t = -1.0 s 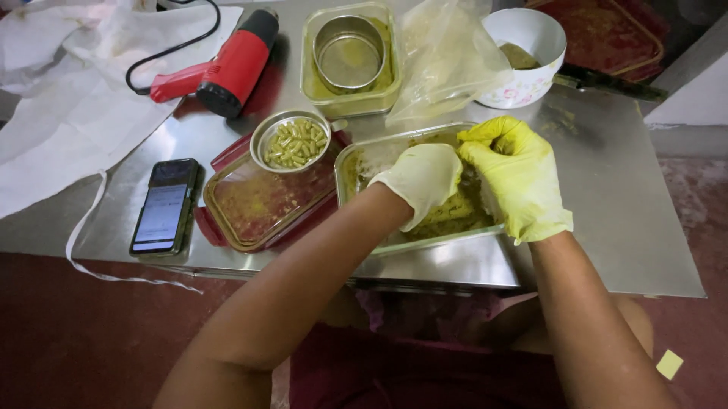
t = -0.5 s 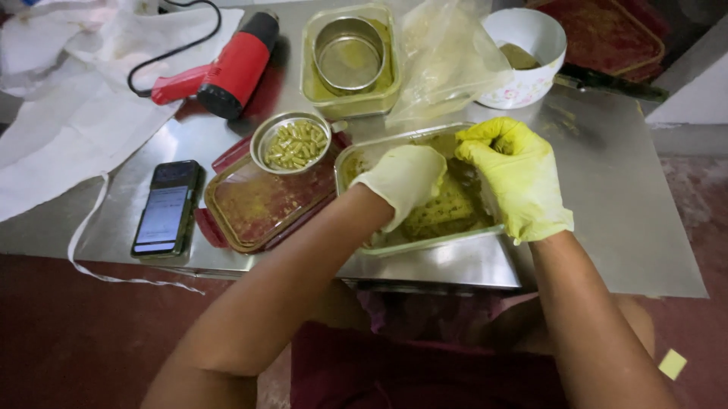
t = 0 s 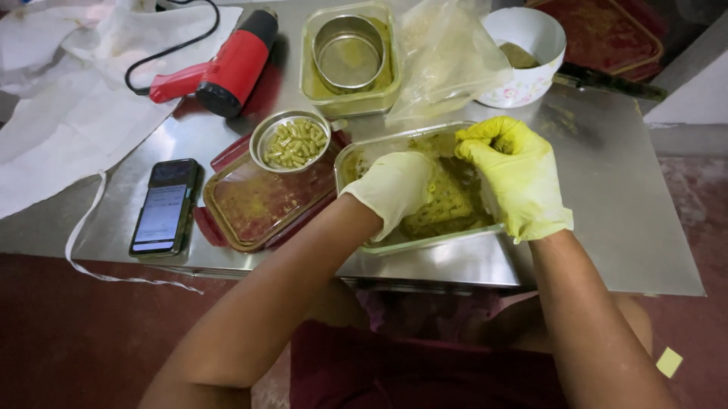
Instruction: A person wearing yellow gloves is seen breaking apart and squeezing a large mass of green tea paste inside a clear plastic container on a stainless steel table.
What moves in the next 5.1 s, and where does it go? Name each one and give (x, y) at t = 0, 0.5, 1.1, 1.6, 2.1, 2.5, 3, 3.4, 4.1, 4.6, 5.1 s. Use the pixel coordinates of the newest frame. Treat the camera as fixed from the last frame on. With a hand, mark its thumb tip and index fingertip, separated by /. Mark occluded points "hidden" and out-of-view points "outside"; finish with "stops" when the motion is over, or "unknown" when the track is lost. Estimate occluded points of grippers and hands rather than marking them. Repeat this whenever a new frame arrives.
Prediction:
left hand: (430, 198)/(418, 187) (435, 191)/(429, 182) (436, 157)/(430, 147) (430, 161)/(424, 150) (433, 172)/(426, 157) (431, 174)/(424, 158) (428, 174)/(421, 165) (434, 172)/(427, 161) (427, 163)/(428, 154) (429, 156)/(424, 146) (406, 145)/(408, 134)
right hand: (461, 144)/(469, 129) (459, 144)/(466, 129) (441, 157)/(439, 144) (436, 159)/(438, 148) (433, 161)/(438, 151) (432, 165)/(436, 155) (428, 165)/(434, 153) (428, 164)/(433, 151) (421, 179)/(431, 161) (426, 173)/(439, 161) (418, 154)/(422, 144)

